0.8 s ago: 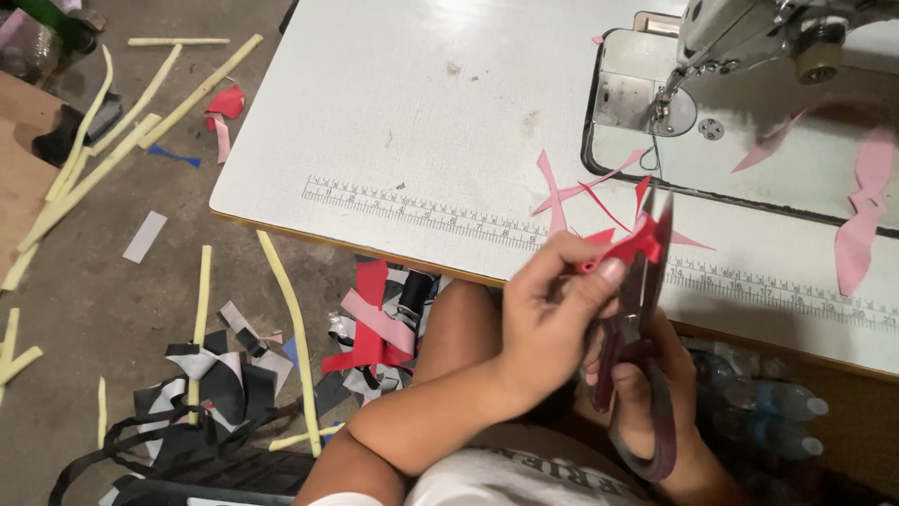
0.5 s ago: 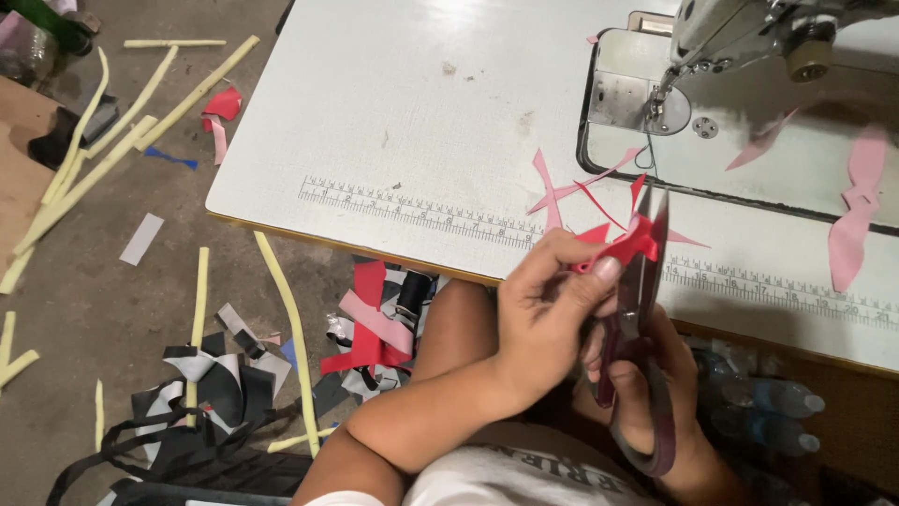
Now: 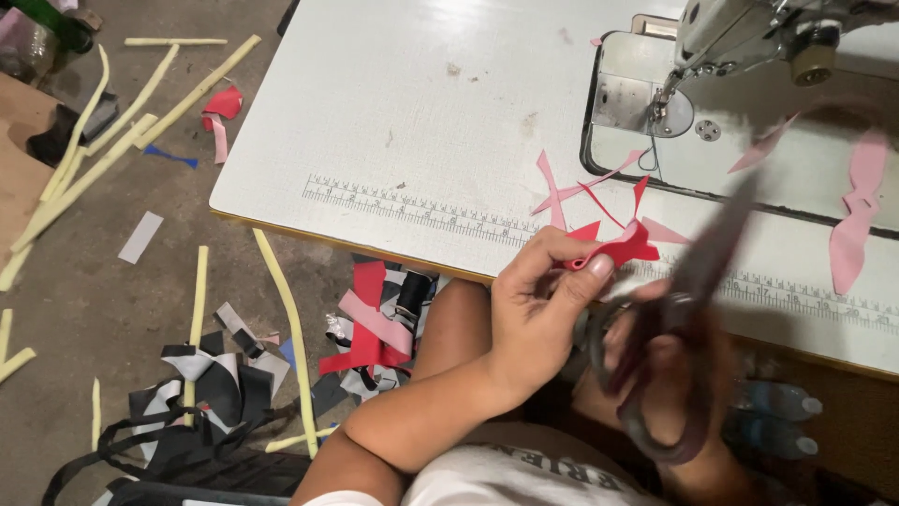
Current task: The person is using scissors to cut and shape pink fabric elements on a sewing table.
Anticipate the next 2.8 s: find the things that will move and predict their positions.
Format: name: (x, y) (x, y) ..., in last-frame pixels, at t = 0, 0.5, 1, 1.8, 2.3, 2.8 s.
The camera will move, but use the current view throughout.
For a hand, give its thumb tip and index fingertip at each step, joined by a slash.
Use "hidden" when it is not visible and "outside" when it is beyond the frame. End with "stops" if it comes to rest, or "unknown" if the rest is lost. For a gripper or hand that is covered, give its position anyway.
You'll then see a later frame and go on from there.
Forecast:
scissors with maroon and gray handles: (680, 309) (869, 313) (821, 236) stops
folded red and pink fabric piece: (624, 249) (671, 280) (648, 237) (735, 267) outside (841, 131)
pink bow-shaped fabric with red backing: (858, 208) (858, 208) (858, 208) outside outside (831, 178)
left hand: (603, 268)/(605, 266) (650, 310)/(648, 244) (622, 252)/(611, 186) (791, 187)/(815, 166) (897, 195)/outside (834, 165)/(867, 132)
right hand: (683, 316)/(642, 296) (747, 313)/(842, 272) (831, 240)/(837, 191) outside outside (834, 178)/(873, 153)

